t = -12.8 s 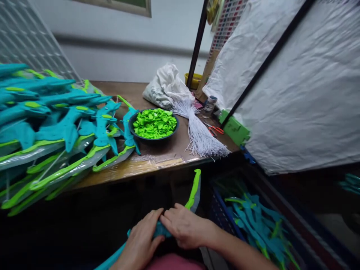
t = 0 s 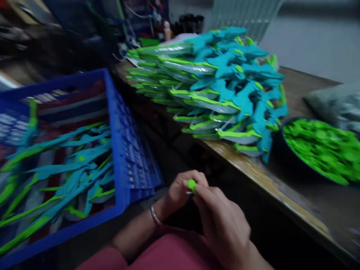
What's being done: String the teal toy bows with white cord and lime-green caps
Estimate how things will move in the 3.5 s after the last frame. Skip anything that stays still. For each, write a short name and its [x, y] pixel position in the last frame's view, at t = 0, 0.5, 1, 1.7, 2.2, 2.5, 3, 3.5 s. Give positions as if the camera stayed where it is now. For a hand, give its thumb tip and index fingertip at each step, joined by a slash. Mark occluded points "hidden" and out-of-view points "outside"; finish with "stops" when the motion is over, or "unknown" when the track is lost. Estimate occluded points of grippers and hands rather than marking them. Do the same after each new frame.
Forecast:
teal and green toy bow: [192, 195] [206, 184] [200, 237] [212, 227] [209, 225] [210, 227] stops
white cord: hidden hidden [238, 228] [265, 230] [267, 231] [267, 233] [267, 229] [268, 230]
left hand: [195, 183]/[203, 195] [212, 197]/[214, 172] [200, 194]/[202, 199] [198, 188]/[201, 195] [201, 190]/[200, 194] [202, 190]/[199, 195] [208, 189]/[202, 196] [209, 190]/[201, 198]

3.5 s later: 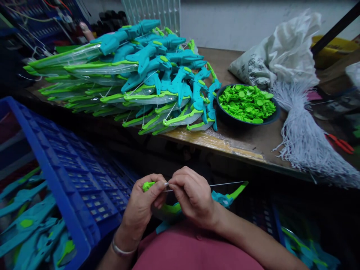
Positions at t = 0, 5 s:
white cord: [213, 185] [275, 145]
right hand: [173, 186]/[169, 189] [274, 146]/[279, 147]

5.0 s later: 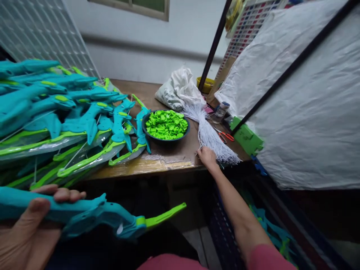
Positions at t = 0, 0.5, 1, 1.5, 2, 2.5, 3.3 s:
teal and green toy bow: hidden [96, 227] [105, 241] [110, 234] [80, 252] [95, 242] [108, 235]
white cord: [198, 150] [203, 152] [192, 141] [184, 136] [184, 127] [143, 191] [154, 185]
lime-green cap: hidden hidden hidden hidden [158, 125] [117, 222] [114, 235]
right hand: [198, 151]/[201, 150] [201, 146]/[201, 149] [183, 146]/[183, 148] [158, 130]/[161, 129] [154, 126]/[158, 126] [116, 228]/[121, 211] [117, 229]/[117, 233]

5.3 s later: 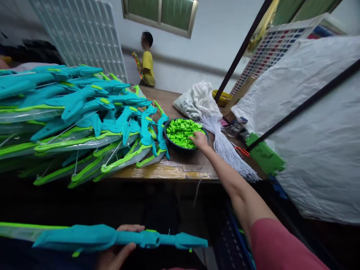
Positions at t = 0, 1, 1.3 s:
teal and green toy bow: [147, 238] [148, 230] [151, 231]
white cord: [198, 187] [169, 197] [164, 208]
lime-green cap: hidden [170, 206] [154, 233]
left hand: [134, 238]/[135, 231] [141, 235]/[141, 224] [146, 237]/[144, 227]
right hand: [189, 134]/[192, 134] [169, 205]/[173, 205] [155, 232]/[153, 223]

